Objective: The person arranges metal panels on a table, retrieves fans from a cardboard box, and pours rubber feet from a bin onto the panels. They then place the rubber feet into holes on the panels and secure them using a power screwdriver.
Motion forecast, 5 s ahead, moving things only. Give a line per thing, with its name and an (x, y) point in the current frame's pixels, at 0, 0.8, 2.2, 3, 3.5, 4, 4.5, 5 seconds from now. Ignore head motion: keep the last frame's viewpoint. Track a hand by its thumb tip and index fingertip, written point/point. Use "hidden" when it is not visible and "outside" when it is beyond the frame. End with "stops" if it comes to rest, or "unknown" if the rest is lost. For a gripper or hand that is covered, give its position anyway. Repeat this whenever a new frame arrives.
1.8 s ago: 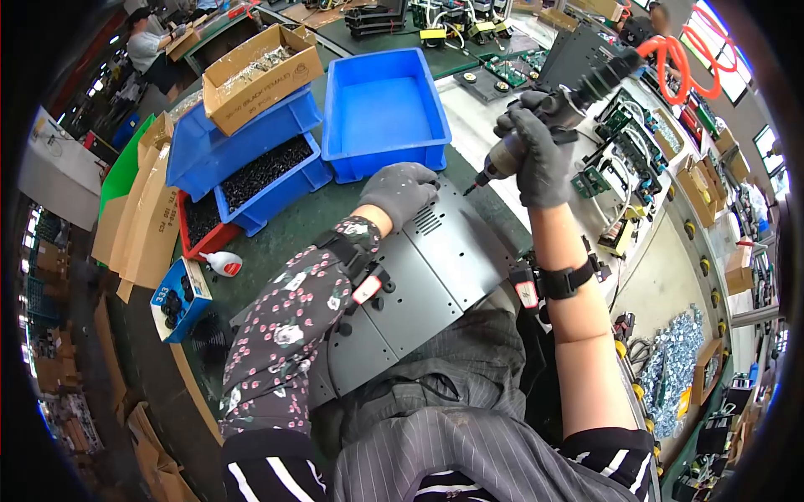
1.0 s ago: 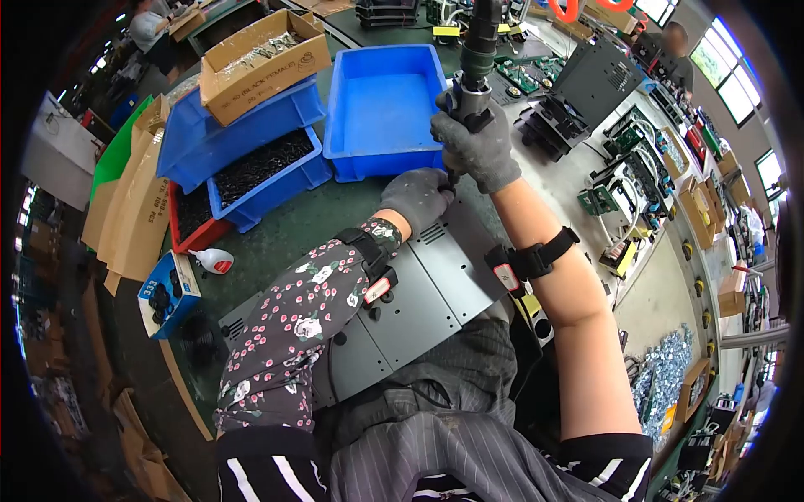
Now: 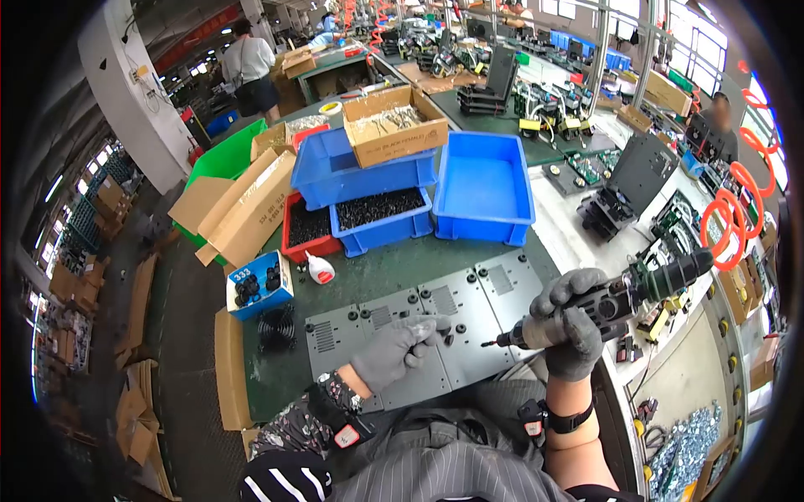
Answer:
power screwdriver: (601, 309) (553, 363) (659, 301) (615, 273) (649, 328) (595, 346) (568, 364) (596, 349)
left hand: (429, 324)/(444, 324) (443, 346)/(458, 350) (561, 333)/(562, 325) (561, 334)/(557, 328) (503, 309)/(514, 308) (461, 351)/(470, 345) (457, 350)/(473, 356) (447, 337)/(447, 333)
right hand: (572, 314)/(580, 284) (551, 366)/(569, 323) (643, 294)/(651, 275) (590, 282)/(594, 262) (637, 327)/(644, 296) (596, 345)/(601, 301) (560, 366)/(575, 322) (599, 345)/(611, 314)

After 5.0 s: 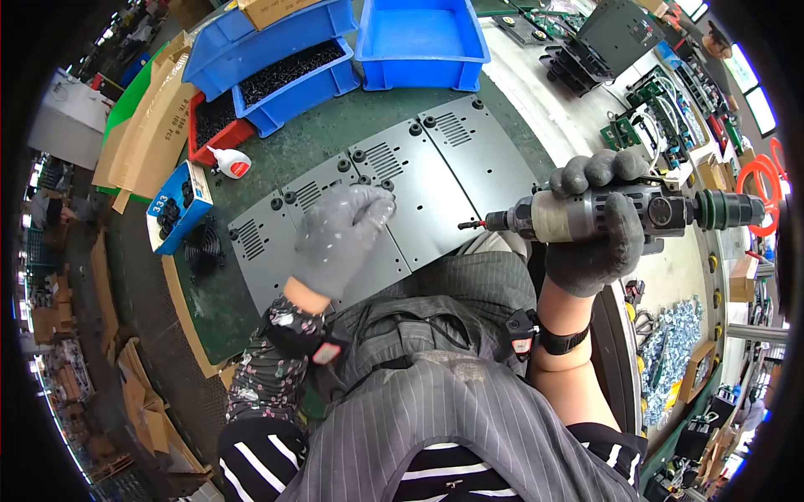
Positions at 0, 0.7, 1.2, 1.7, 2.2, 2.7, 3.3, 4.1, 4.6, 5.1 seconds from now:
power screwdriver: (613, 213) (619, 217) (625, 226) (624, 247) (610, 213) (627, 199) (602, 187) (559, 138) (615, 183) (570, 188)
black rubber foot: hidden (432, 227) (431, 226) (431, 225) (430, 224) (490, 215) stops
left hand: (390, 206)/(390, 201) (426, 227)/(426, 222) (470, 246)/(471, 230) (458, 253)/(461, 243) (425, 238)/(426, 207) (487, 222)/(490, 206) (490, 221)/(489, 210) (490, 219)/(486, 210) (413, 213)/(432, 209) (395, 221)/(405, 204)
right hand: (618, 208)/(629, 164) (643, 211)/(642, 169) (651, 224)/(649, 177) (628, 254)/(639, 200) (636, 202)/(626, 166) (643, 186)/(641, 154) (580, 176)/(583, 146) (514, 149)/(515, 117) (621, 179)/(611, 122) (584, 183)/(573, 113)

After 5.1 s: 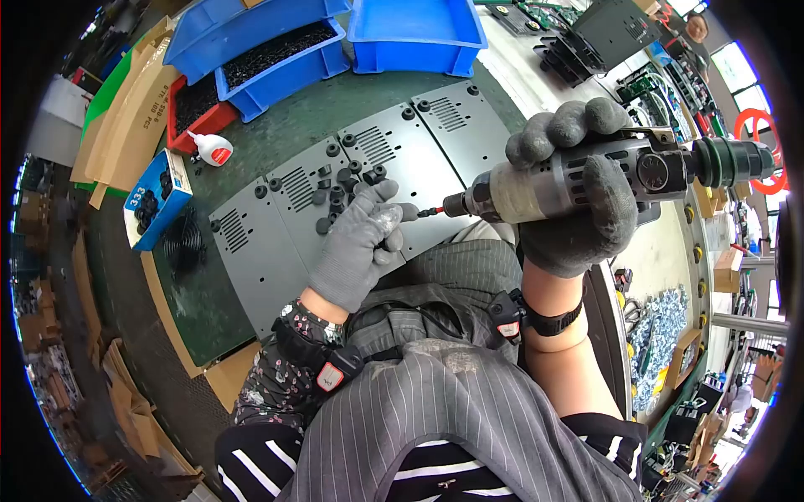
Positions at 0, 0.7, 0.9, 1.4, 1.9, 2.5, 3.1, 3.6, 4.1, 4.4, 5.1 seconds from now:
power screwdriver: (593, 178) (595, 210) (595, 195) (606, 198) (620, 195) (585, 159) (574, 151) (619, 202) (581, 191) (563, 188) (590, 213)
left hand: (392, 208)/(401, 191) (403, 218)/(423, 214) (404, 231)/(404, 217) (389, 215)/(388, 193) (456, 221)/(451, 210) (475, 217)/(472, 205) (469, 216)/(465, 203) (383, 195)/(414, 187) (371, 219)/(389, 197) (370, 216)/(383, 205) (393, 230)/(413, 222)
right hand: (608, 174)/(597, 104) (600, 222)/(604, 149) (625, 187)/(615, 137) (632, 193)/(624, 145) (628, 186)/(626, 142) (549, 155)/(552, 120) (529, 160)/(526, 106) (624, 206)/(618, 137) (606, 196)/(603, 104) (582, 182)/(577, 100) (616, 225)/(621, 147)

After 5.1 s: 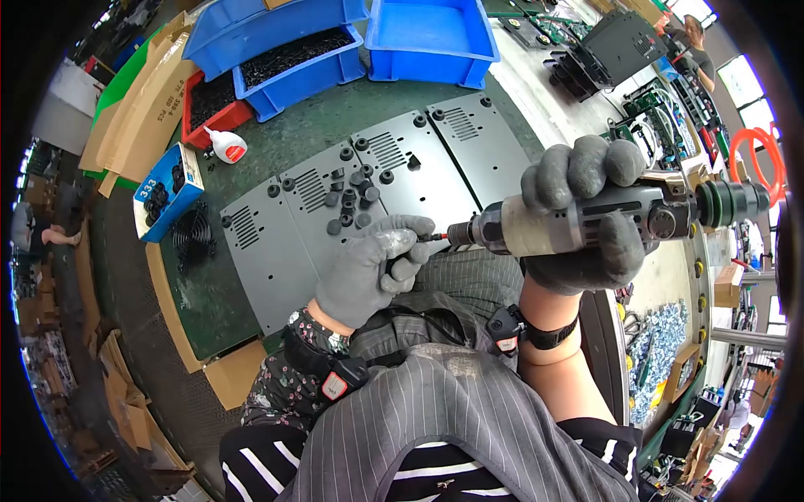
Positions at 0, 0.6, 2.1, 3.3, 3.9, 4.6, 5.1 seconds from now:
power screwdriver: (593, 220) (583, 196) (477, 176) (528, 207) (507, 239) (542, 203) (538, 209)
left hand: (405, 233)/(424, 226) (414, 182)/(413, 169) (420, 256)/(407, 243) (344, 237)/(357, 227) (345, 239)/(367, 245) (345, 230)/(349, 213) (378, 253)/(377, 234)
right hand: (617, 230)/(622, 159) (614, 180)/(597, 147) (415, 205)/(416, 169) (555, 202)/(540, 116) (542, 249)/(542, 145) (574, 186)/(557, 132) (552, 200)/(539, 143)

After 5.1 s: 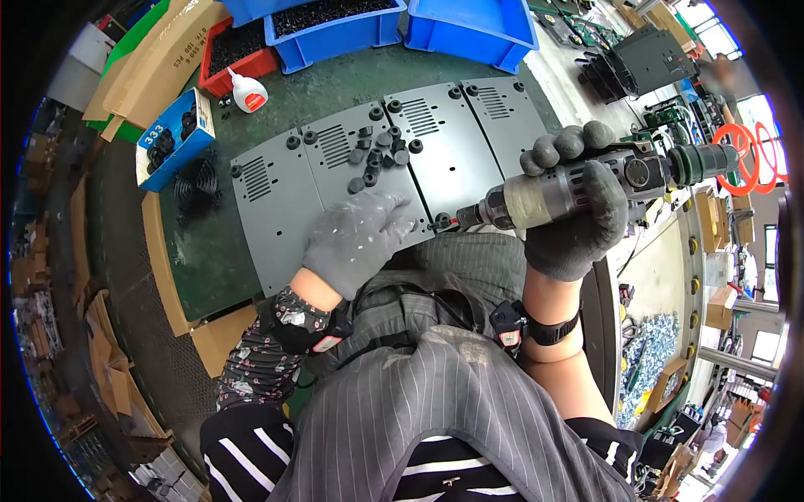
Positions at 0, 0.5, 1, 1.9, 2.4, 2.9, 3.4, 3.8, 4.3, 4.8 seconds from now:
power screwdriver: (588, 186) (557, 188) (537, 201) (558, 173) (593, 172) (556, 207) (564, 167) (542, 171) (448, 193) (354, 229)
black rubber foot: (356, 184) (356, 184) (356, 184) (356, 184) (356, 184) (356, 184) (356, 184) (323, 202) (347, 261) (348, 258)
left hand: (403, 217)/(403, 197) (424, 241)/(423, 222) (422, 239)/(423, 222) (392, 204)/(389, 179) (359, 182)/(384, 185) (370, 197)/(403, 216) (345, 201)/(340, 173) (339, 211)/(332, 199) (356, 268)/(351, 251) (356, 268)/(345, 249)
right hand: (604, 178)/(594, 125) (546, 183)/(543, 131) (494, 195)/(517, 151) (499, 164)/(491, 118) (606, 172)/(595, 94) (575, 218)/(576, 121) (593, 147)/(579, 98) (566, 159)/(551, 94) (419, 196)/(418, 127) (300, 251)/(294, 215)

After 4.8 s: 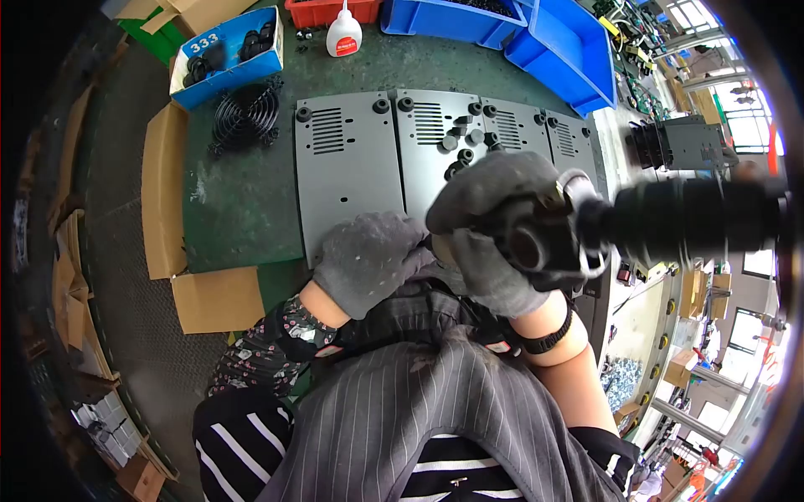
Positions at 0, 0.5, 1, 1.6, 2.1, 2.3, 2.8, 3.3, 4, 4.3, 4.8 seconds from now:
power screwdriver: (534, 238) (589, 217) (649, 233) (664, 225) (658, 228) (654, 231) (649, 240) (659, 248) (659, 255) (642, 234) (629, 234)
black rubber foot: (460, 179) (460, 179) (460, 179) (460, 179) (460, 179) (460, 179) (460, 179) (460, 179) (460, 179) (460, 179) (411, 213)
left hand: (430, 259)/(418, 236) (427, 230)/(418, 210) (412, 179)/(430, 165) (431, 178)/(452, 172) (445, 193)/(472, 196) (451, 200)/(476, 206) (454, 200)/(494, 214) (456, 207)/(475, 203) (469, 218)/(488, 215) (447, 191)/(445, 174) (410, 224)/(410, 206)
right hand: (452, 239)/(458, 198) (518, 226)/(535, 162) (655, 232)/(660, 174) (672, 228)/(676, 172) (675, 231)/(676, 174) (674, 235)/(676, 177) (665, 247)/(671, 185) (678, 259)/(687, 199) (671, 264)/(682, 212) (667, 233)/(664, 191) (641, 235)/(636, 182)

